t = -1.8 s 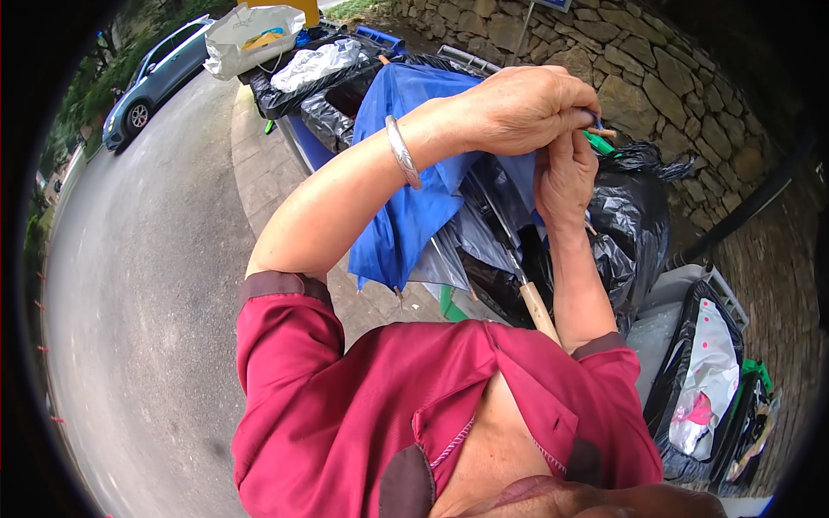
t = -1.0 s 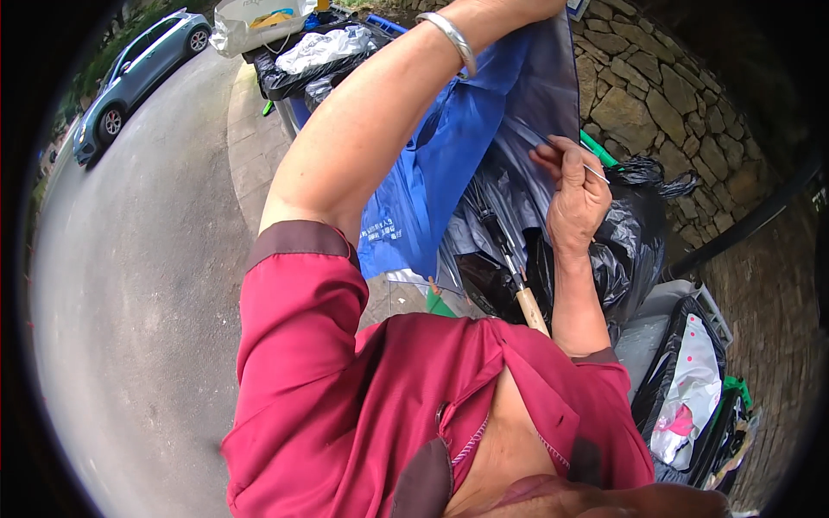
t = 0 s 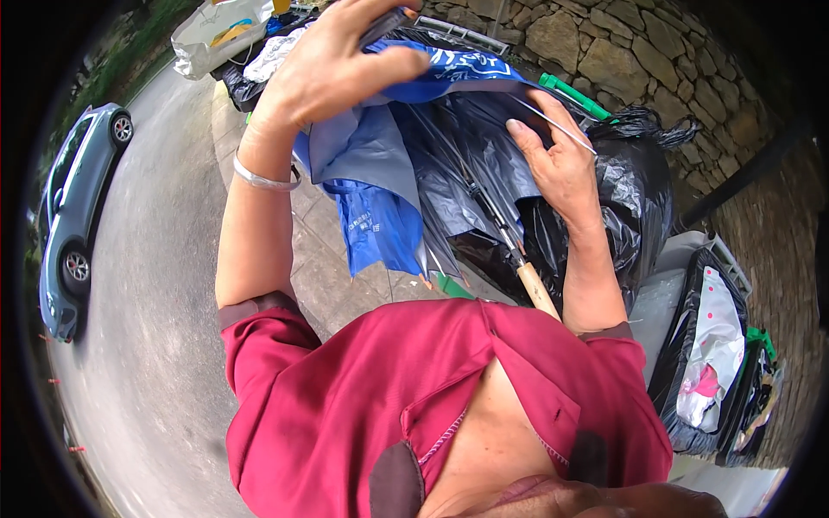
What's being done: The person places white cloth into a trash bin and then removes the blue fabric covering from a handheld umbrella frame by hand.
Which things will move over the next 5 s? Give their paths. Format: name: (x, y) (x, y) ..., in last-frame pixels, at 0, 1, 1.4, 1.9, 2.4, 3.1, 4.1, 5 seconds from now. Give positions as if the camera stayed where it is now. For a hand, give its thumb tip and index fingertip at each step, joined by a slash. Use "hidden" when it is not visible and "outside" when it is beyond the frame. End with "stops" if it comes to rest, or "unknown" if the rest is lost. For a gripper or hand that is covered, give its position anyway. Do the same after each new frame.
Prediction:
blue umbrella with curved wooden handle: (440, 155) (461, 147) (461, 151) (444, 165) (431, 170) (416, 177) (435, 150) (428, 179)
left hand: (422, 60)/(419, 10) (438, 34)/(440, 24) (441, 36)/(443, 24) (509, 99)/(554, 89) (528, 114)/(550, 102) (540, 61)/(535, 45) outside (538, 139)/(559, 130)
right hand: (518, 125)/(534, 95) (553, 102)/(543, 107) (563, 103)/(563, 101) (520, 115)/(522, 102) (529, 116)/(531, 94) (528, 92)/(512, 104) (540, 143)/(537, 131) (530, 135)/(525, 133)

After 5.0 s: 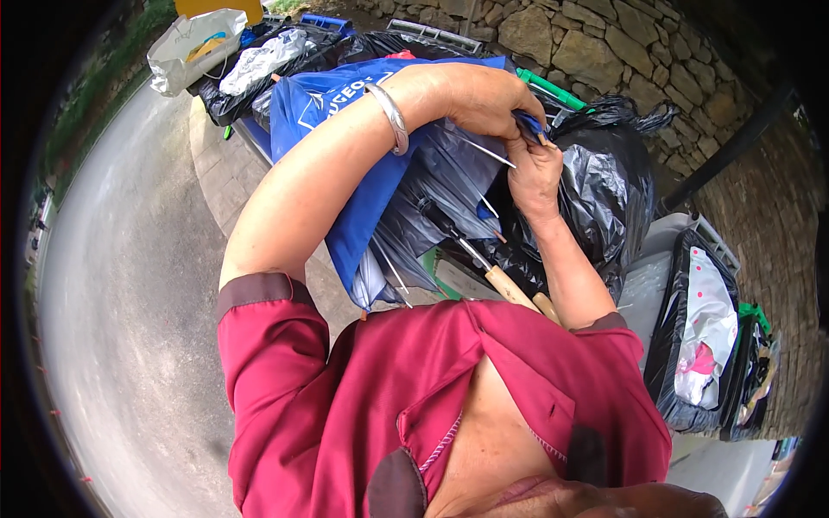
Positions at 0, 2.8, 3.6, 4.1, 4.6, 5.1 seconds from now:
blue umbrella with curved wooden handle: (408, 181) (378, 81) (321, 117) (339, 68) (336, 6) outside
left hand: (515, 134)/(536, 124) (249, 73)/(253, 65) (351, 230)/(327, 219) (377, 173)/(370, 192) (454, 51)/(450, 81) (554, 77)/(564, 97)
right hand: (507, 131)/(502, 129) outside (352, 25)/(363, 28) unknown

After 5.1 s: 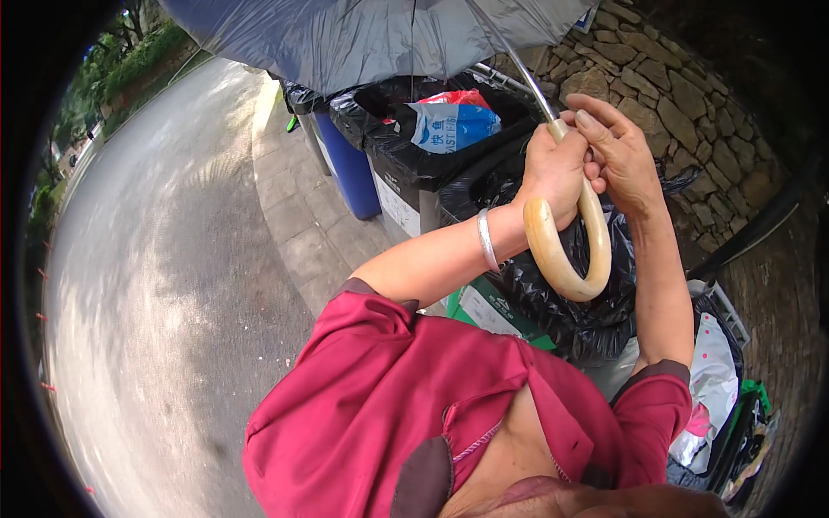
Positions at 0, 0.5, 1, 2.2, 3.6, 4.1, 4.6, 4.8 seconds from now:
blue umbrella with curved wooden handle: (434, 26) (455, 2) outside outside hidden hidden (405, 44) (420, 36)
left hand: (591, 125)/(597, 141) (589, 173)/(587, 168) (563, 197)/(562, 190) (220, 102)/(210, 101) unknown
right hand: (585, 113)/(571, 104) (551, 136)/(542, 128) (572, 127)/(571, 112) (600, 209)/(598, 193) unknown

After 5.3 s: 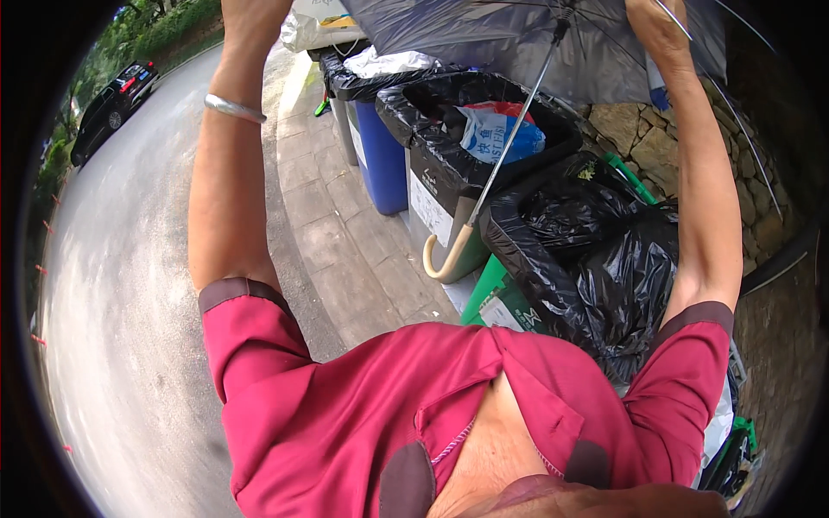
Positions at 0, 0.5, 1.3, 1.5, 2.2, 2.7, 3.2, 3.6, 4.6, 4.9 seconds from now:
blue umbrella with curved wooden handle: (544, 36) (622, 95) (622, 94) (613, 82) (588, 58) (543, 37) (483, 4) (466, 11) (519, 37) (519, 43)
left hand: outside (410, 88)/(405, 78) (433, 7)/outside outside outside outside/(454, 9) outside (408, 11)/(419, 13) (434, 77)/(442, 75) (433, 73)/(439, 72)
right hand: outside (746, 112)/(731, 96) (748, 345)/(745, 336) (747, 342)/(743, 333) (731, 423)/(732, 402) (468, 126)/(466, 124) (409, 32)/(407, 24) (422, 36)/(423, 30) (460, 70)/(449, 71) (464, 69)/(451, 74)

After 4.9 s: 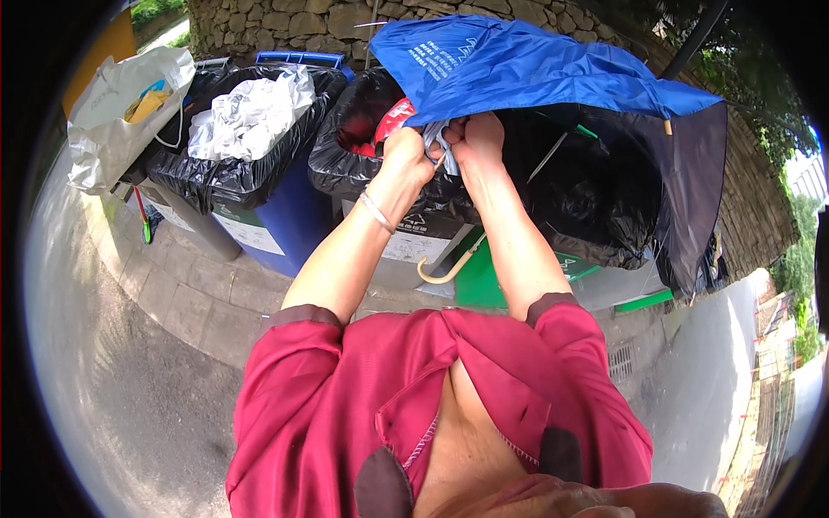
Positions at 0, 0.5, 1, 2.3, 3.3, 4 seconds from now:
blue umbrella with curved wooden handle: (576, 80) (556, 69) (573, 133) (535, 16) outside (583, 36)
left hand: (423, 111)/(436, 109) (415, 107)/(421, 110) outside (252, 68)/(244, 67) unknown
right hand: (470, 98)/(468, 110) (542, 114)/(540, 121) (534, 148)/(529, 149) (536, 47)/(538, 62) (614, 13)/(616, 21) (654, 111)/(648, 123)

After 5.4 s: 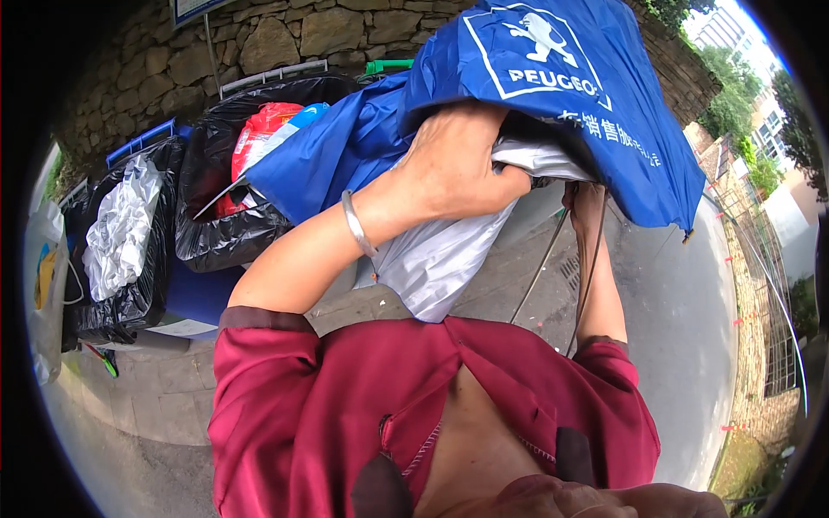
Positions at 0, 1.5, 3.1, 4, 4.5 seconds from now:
blue umbrella with curved wooden handle: (518, 104) (394, 17) (540, 151) (426, 60) (387, 95)
left hand: (515, 164)/(527, 103) (544, 31)/(537, 53) (514, 186)/(496, 178) (517, 109)/(501, 114) (486, 140)/(473, 147)
right hand: (584, 168)/(571, 169) (503, 242)/(505, 261) (477, 251)/(475, 229) (656, 49)/(675, 43) (609, 70)/(612, 76)

